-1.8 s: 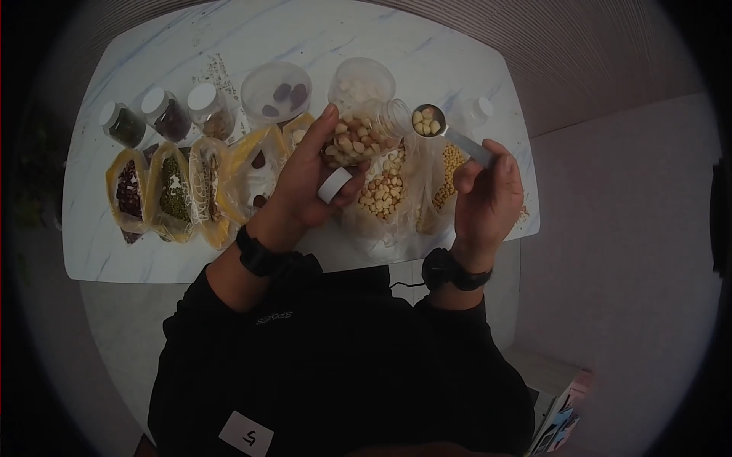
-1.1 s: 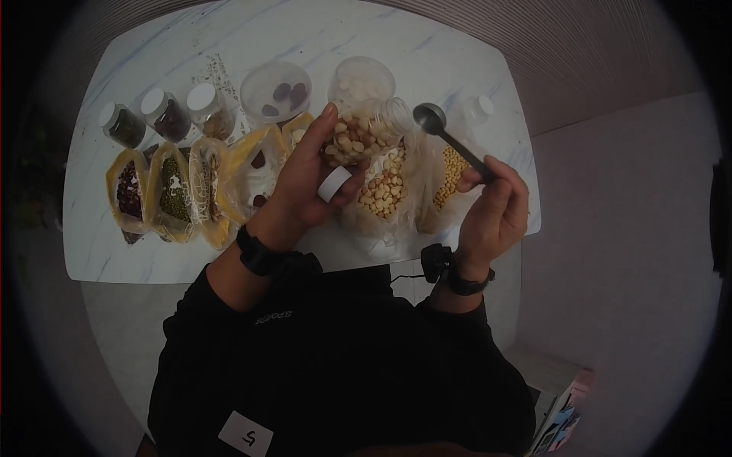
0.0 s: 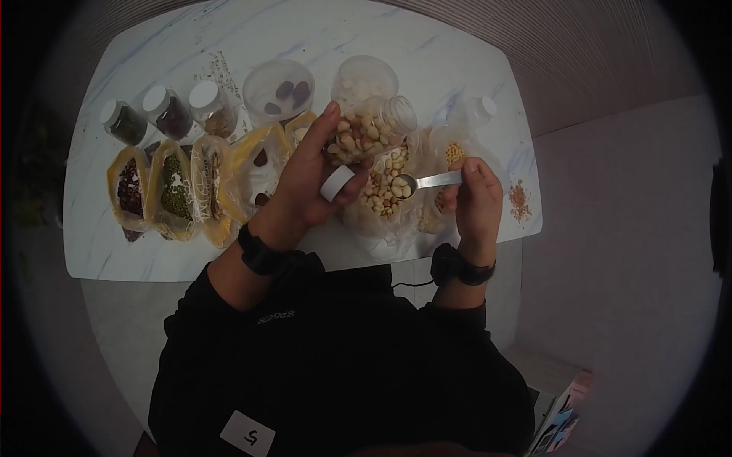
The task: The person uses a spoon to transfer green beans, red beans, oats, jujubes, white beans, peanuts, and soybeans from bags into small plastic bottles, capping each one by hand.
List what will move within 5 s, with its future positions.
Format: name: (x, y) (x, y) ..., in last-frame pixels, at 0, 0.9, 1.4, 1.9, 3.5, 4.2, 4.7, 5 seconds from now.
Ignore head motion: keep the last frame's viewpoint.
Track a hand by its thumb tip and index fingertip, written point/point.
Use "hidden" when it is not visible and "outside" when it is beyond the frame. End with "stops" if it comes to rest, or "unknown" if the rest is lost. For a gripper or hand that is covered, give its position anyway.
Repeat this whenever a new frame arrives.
metal measuring spoon: (428, 182) (434, 134) (419, 169) (392, 187) (445, 135) (444, 141) (410, 182) (400, 191)
right hand: (472, 160)/(451, 168) (476, 165)/(470, 145) (465, 167)/(453, 161) (412, 169)/(403, 178) (490, 165)/(479, 145) (498, 178)/(486, 156) (435, 174)/(428, 178) (425, 173)/(412, 182)

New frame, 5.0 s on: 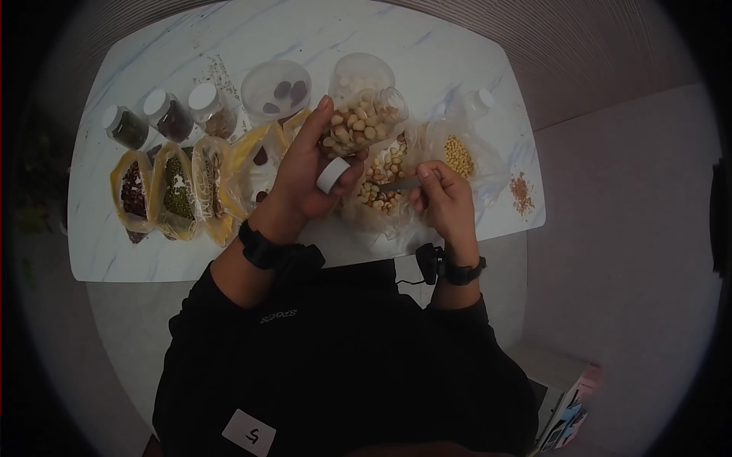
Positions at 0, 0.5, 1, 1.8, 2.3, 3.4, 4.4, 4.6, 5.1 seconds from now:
metal measuring spoon: (398, 185) (463, 140) (455, 128) hidden hidden hidden (392, 185) stops
clear plastic bottle of peanuts: (364, 121) (377, 123) (366, 123) (351, 114) (379, 133) (409, 155) (479, 78) (446, 100) (446, 97)
white bottle cap: (333, 175) (340, 178) (335, 182) (339, 181) (459, 159) (440, 157) (482, 61) (451, 81) (450, 82)
clear plastic bottle for soybeans: (474, 107) (474, 107) (474, 107) (474, 107) (474, 107) (474, 107) hidden hidden (487, 97)
white bottle cap: (484, 98) (484, 98) (484, 98) (484, 98) (484, 98) (484, 98) hidden hidden (497, 88)
left hand: (324, 98)/(362, 128) (329, 99)/(369, 131) (320, 99)/(383, 131) (295, 99)/(353, 113) (311, 101)/(377, 114) (336, 107)/(393, 147) (317, 102)/(372, 116) (323, 105)/(371, 120) (332, 110)/(377, 127)
right hand: (423, 166)/(410, 176) (516, 145)/(493, 138) (486, 174)/(490, 154) (342, 206)/(341, 174) (405, 184)/(435, 134) (414, 185)/(422, 137) (457, 73)/(473, 60) (435, 85)/(450, 77) (479, 104)/(483, 91)

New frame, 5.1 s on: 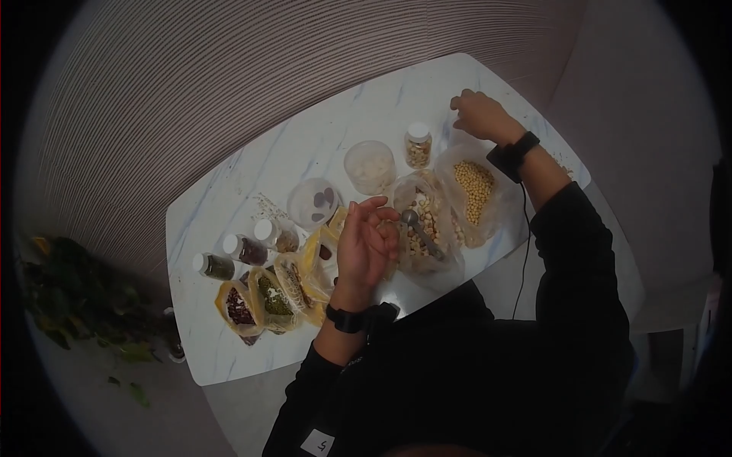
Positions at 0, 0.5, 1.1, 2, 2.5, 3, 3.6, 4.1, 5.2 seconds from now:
metal measuring spoon: (420, 232) (420, 232) (420, 232) (420, 232) (420, 232) (420, 232) (419, 228) (420, 228) (421, 206)
clear plastic bottle for soybeans: (463, 114) (393, 199) (388, 212) (374, 198) (333, 191) (334, 192) (351, 192) (355, 192) (361, 191)
white bottle cap: (467, 101) (417, 178) (414, 205) (390, 228) (379, 239) (373, 243) stops
left hand: (346, 203)/(382, 198) (347, 204)/(388, 188) (349, 205)/(391, 197) (337, 204)/(388, 207) (313, 211)/(370, 198) (308, 211)/(360, 199) (319, 207)/(367, 194) (323, 207)/(367, 194) (330, 205)/(370, 197)
right hand: (461, 125)/(457, 112) (413, 183)/(413, 158) (428, 226)/(408, 189) (445, 227)/(437, 201) (390, 254)/(382, 239) (423, 238)/(413, 208) (437, 252)/(446, 242) (440, 249)/(448, 240) (421, 210)/(419, 194)

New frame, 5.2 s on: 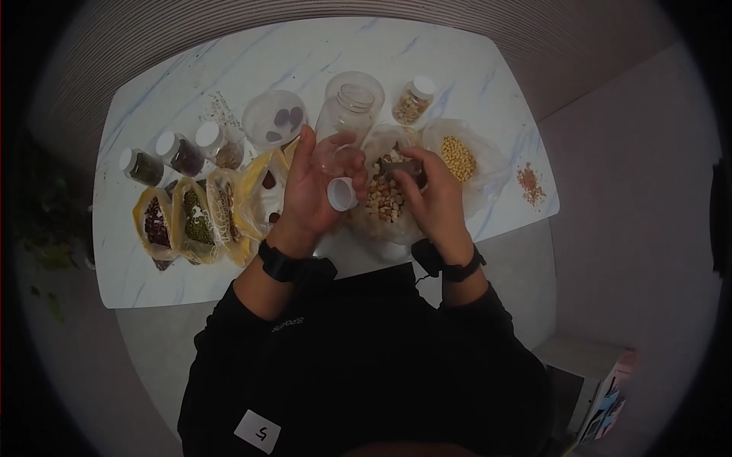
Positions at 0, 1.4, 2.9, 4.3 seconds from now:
metal measuring spoon: (401, 167) (496, 191) (471, 159) (464, 155)
clear plastic bottle for soybeans: (344, 123) (352, 127) (403, 159) (400, 158)
white bottle cap: (341, 194) (345, 195) (384, 213) (385, 213)
left hand: (299, 128)/(351, 134) (308, 129)/(359, 138) (373, 139)/(410, 166) (376, 141)/(409, 167)
right hand: (400, 171)/(405, 152) (510, 182)/(506, 180) (508, 191)/(499, 173) (506, 179)/(491, 160)

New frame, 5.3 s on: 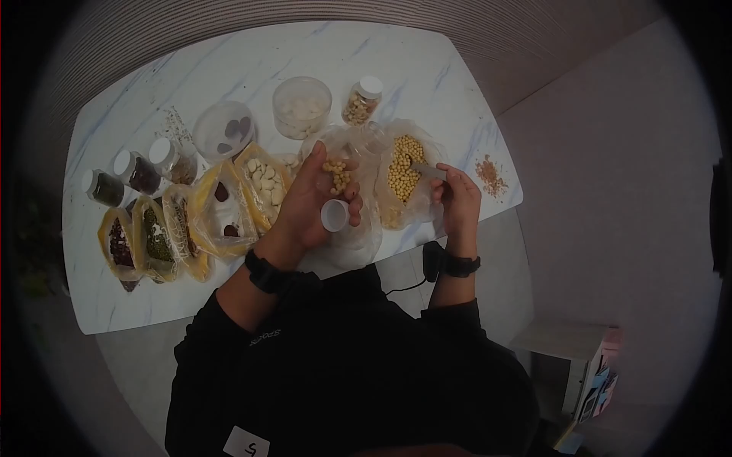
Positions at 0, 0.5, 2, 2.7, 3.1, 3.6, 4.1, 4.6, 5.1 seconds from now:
metal measuring spoon: (426, 170) (446, 150) (441, 167) (423, 146) (426, 162) (436, 167) (411, 151) (437, 159) (421, 177)
right hand: (450, 170)/(438, 165) (488, 166)/(469, 150) (473, 174)/(458, 164) (453, 179)/(446, 161) (441, 170)/(436, 162) (470, 172)/(455, 165) (462, 168)/(443, 150) (457, 169)/(451, 159) (447, 175)/(436, 172)

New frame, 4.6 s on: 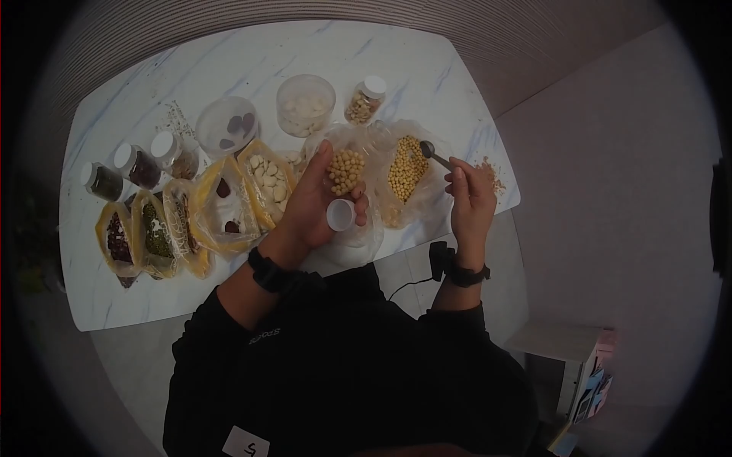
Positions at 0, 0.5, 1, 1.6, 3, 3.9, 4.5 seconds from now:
metal measuring spoon: (439, 159) (422, 176) (452, 154) (441, 143) (416, 154) (418, 172) (449, 149)
right hand: (459, 169)/(453, 160) (448, 176)/(437, 172) (486, 169)/(471, 157) (467, 171)/(460, 156) (466, 174)/(449, 157) (443, 172)/(433, 167) (492, 167)/(474, 153)

